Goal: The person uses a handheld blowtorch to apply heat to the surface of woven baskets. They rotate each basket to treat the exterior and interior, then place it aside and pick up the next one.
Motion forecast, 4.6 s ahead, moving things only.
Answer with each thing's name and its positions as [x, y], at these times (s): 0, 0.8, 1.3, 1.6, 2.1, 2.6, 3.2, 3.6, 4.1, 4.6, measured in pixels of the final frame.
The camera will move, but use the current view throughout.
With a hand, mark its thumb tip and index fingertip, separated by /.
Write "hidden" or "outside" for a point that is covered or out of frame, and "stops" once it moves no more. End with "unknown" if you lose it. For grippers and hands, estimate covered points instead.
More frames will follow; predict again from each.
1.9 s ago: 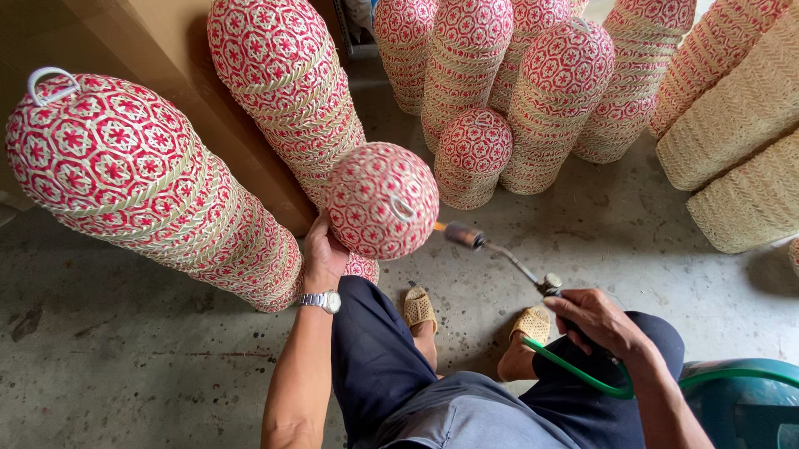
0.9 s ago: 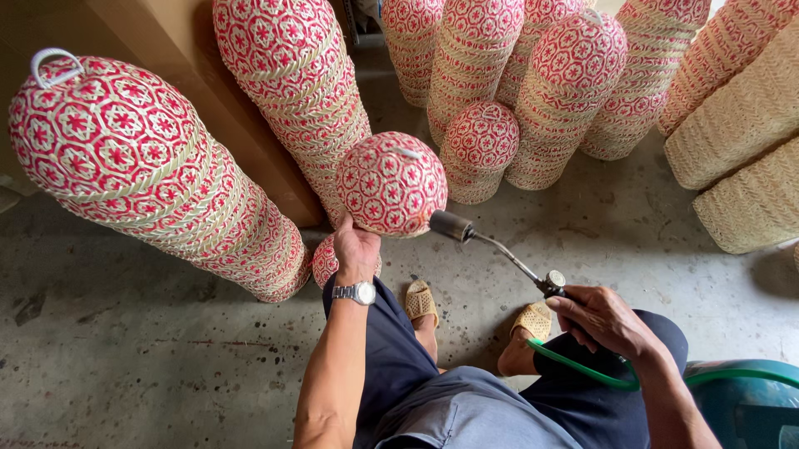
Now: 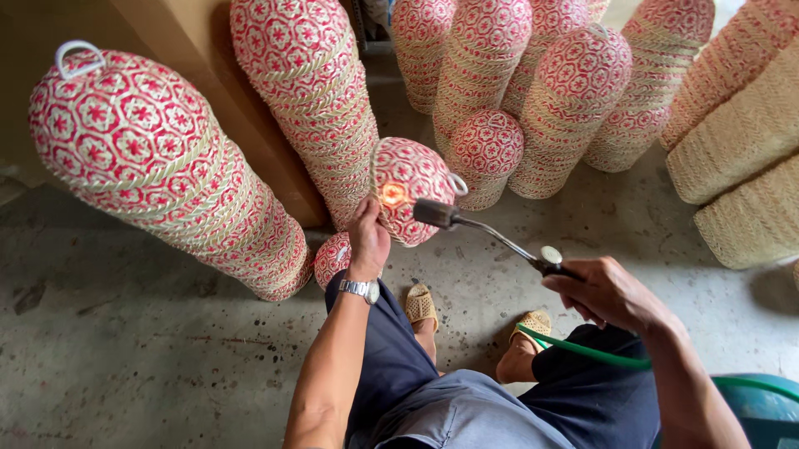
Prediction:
gas blowtorch with green hose: [517, 248] [539, 221] [596, 212] [615, 176] [603, 160] [589, 172] [592, 167] [562, 194] [540, 195] [546, 197]
red patterned woven basket: [412, 191] [334, 230] [334, 240] [340, 237] [346, 242] stops
red patterned woven basket: [486, 142] [486, 142] [486, 142] [486, 142] [486, 142] [474, 144] [490, 253] [440, 194] [460, 226] [463, 249]
short stack of woven baskets: [478, 185] [478, 185] [478, 185] [478, 185] [478, 185] [486, 151] [502, 186] stops
left hand: [374, 199]/[383, 188] [301, 257]/[309, 254] [352, 251]/[331, 229] [349, 244]/[343, 226] [461, 162]/[460, 141] [479, 134]/[485, 127] [477, 210]/[472, 208] [407, 196]/[416, 201] [445, 239]/[447, 223] [429, 273]/[442, 264]
right hand: [544, 278]/[569, 304] [554, 259]/[551, 263] [594, 253]/[591, 255] [603, 227]/[596, 231] [585, 196]/[581, 192] [579, 204]/[575, 198] [586, 198]/[581, 212] [548, 236]/[544, 234] [518, 235]/[524, 241] [525, 234]/[536, 241]

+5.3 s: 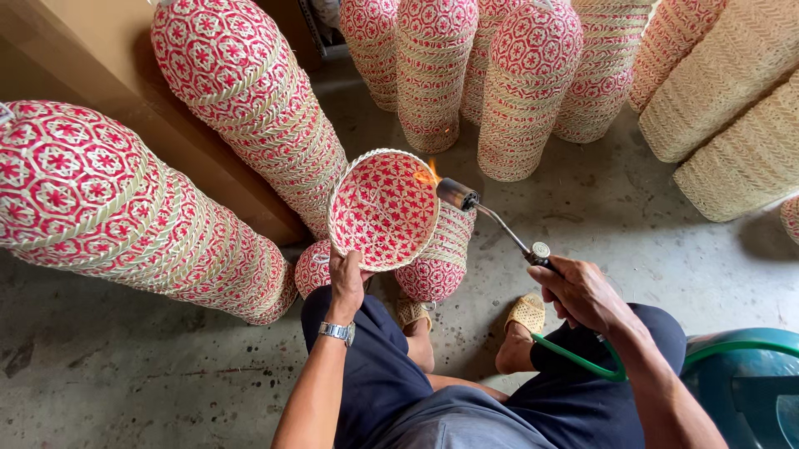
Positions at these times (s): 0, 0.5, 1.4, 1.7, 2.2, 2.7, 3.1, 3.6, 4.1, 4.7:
gas blowtorch with green hose: [512, 234] [476, 224] [498, 241] [505, 221] [534, 184] [519, 213] [465, 267] [504, 241] [506, 241] [523, 237]
red patterned woven basket: [385, 210] [409, 220] [393, 204] [422, 219] [480, 268] [451, 254] [432, 236] [418, 238] [415, 229] [402, 221]
left hand: [357, 251]/[357, 232] [380, 259]/[378, 237] [384, 254]/[382, 240] [416, 269]/[424, 251] [395, 251]/[389, 229] [403, 272]/[406, 259] [397, 262]/[386, 239] [386, 262]/[373, 238] [381, 259]/[374, 240] [362, 253]/[357, 230]
right hand: [535, 265]/[548, 294] [501, 256]/[514, 277] [515, 276]/[526, 299] [502, 263]/[520, 268] [529, 241]/[546, 233] [532, 253]/[539, 268] [499, 297]/[512, 300] [523, 278]/[535, 288] [529, 278]/[546, 303] [549, 267]/[564, 299]

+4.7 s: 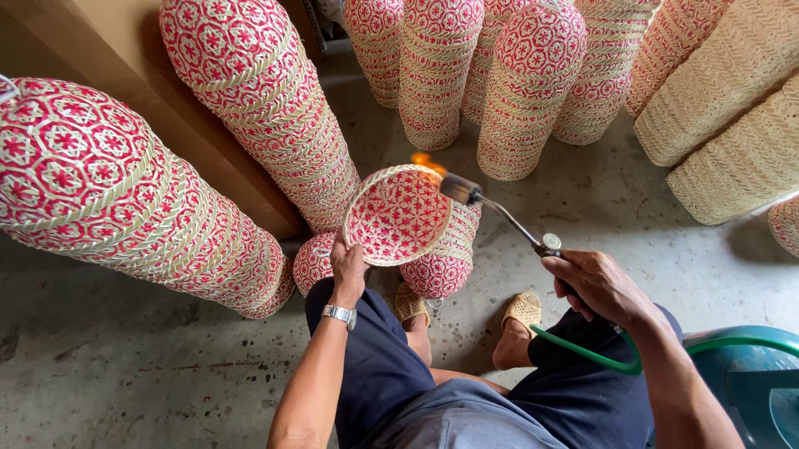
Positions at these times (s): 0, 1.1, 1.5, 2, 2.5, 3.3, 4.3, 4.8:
gas blowtorch with green hose: [522, 231] [523, 240] [533, 222] [520, 242] [493, 222] [551, 196] hidden hidden
red patterned woven basket: [398, 215] [392, 187] [385, 188] [401, 181] [436, 190] [452, 227] [372, 216] [366, 215]
left hand: [358, 246]/[353, 223] [390, 243]/[373, 222] [390, 242]/[376, 225] [395, 237]/[384, 223] [413, 244]/[409, 228] [399, 246]/[406, 244] [334, 226]/[345, 233] [313, 223]/[317, 223]
right hand: [547, 260]/[561, 292] [546, 275]/[559, 305] [561, 255]/[571, 288] [546, 276]/[559, 307] [512, 260]/[525, 280] [538, 246]/[556, 260] unknown

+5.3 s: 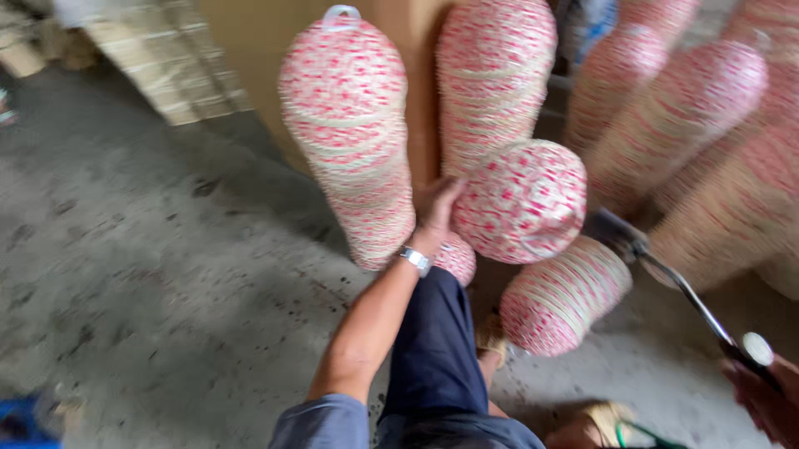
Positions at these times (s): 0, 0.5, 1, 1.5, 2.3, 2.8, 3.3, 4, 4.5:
gas blowtorch with green hose: hidden [706, 336] [683, 341] [689, 346] [682, 330] [646, 352] [682, 349] [709, 324] [699, 327]
red patterned woven basket: [519, 201] [549, 207] [545, 192] [558, 200] [556, 223] [552, 215] [545, 212] [557, 242] [564, 232]
left hand: [461, 184]/[466, 190] [468, 186]/[485, 182] [466, 189]/[484, 185] [483, 177]/[490, 183] [494, 208]/[504, 213] [487, 216]/[503, 208] [476, 214]/[492, 206] [500, 210]/[503, 221] [502, 223]/[514, 228]

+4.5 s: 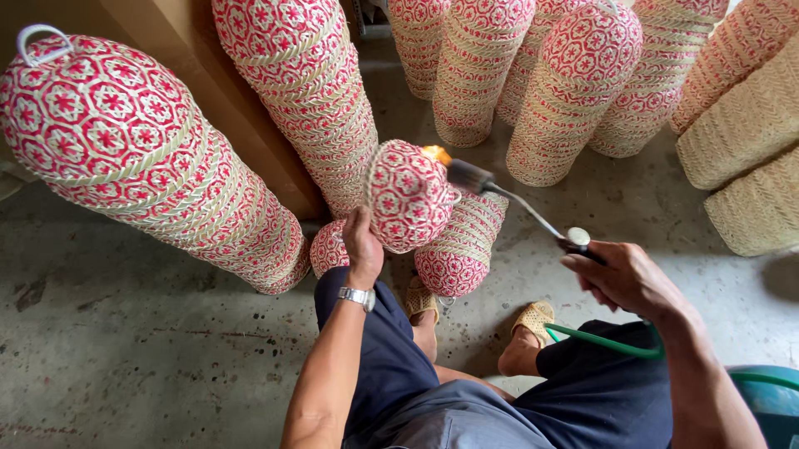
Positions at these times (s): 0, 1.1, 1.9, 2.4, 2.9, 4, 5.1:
gas blowtorch with green hose: [543, 222] [571, 218] [568, 236] [643, 242] [623, 231] [657, 257] [675, 227]
red patterned woven basket: [408, 196] [360, 192] [327, 258] [343, 250] [355, 228] stops
left hand: [359, 206]/[372, 204] [319, 209]/[323, 201] [349, 253]/[350, 254] [360, 248]/[350, 240] [395, 154]/[371, 115] outside [512, 336]/[504, 320]
right hand: [562, 263]/[583, 289] [582, 265]/[587, 288] [573, 282]/[567, 302] [634, 296]/[628, 300] [615, 285]/[602, 285] [682, 322]/[642, 297] [642, 267]/[634, 275]

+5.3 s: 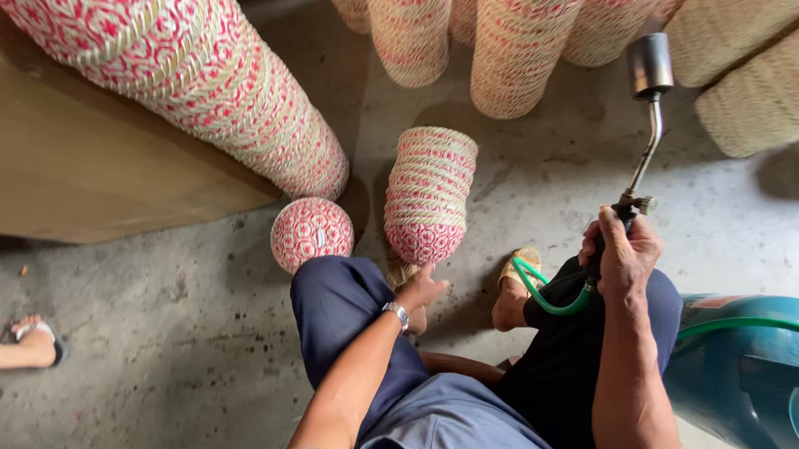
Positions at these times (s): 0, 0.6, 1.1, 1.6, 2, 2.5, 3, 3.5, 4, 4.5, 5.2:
gas blowtorch with green hose: [645, 160] [643, 240] [649, 267] [645, 268] [651, 242] [692, 193] [692, 165] [675, 165] [626, 166] [523, 204] [487, 214]
short stack of woven baskets: [429, 195] [412, 203] [417, 203] [416, 205] [416, 201] [420, 191] [425, 187] [426, 216] [452, 248] [447, 270] [448, 292]
left hand: [448, 281]/[435, 262] [419, 275]/[397, 259] [419, 279]/[393, 264] [419, 278]/[405, 267] [419, 272]/[407, 263] [427, 231]/[404, 197] [444, 167]/[438, 127] [442, 201]/[451, 167] [457, 207]/[446, 195] [458, 265]/[452, 269] [467, 273]/[456, 282]
right hand: [608, 208]/[605, 219] [645, 222]/[638, 238] [670, 252]/[657, 256] [664, 249]/[653, 250] [664, 232]/[652, 240] [654, 205]/[645, 211] [635, 194]/[632, 196] [619, 203]/[616, 200] [581, 208]/[575, 220] [499, 254]/[506, 257] [470, 261]/[480, 261]

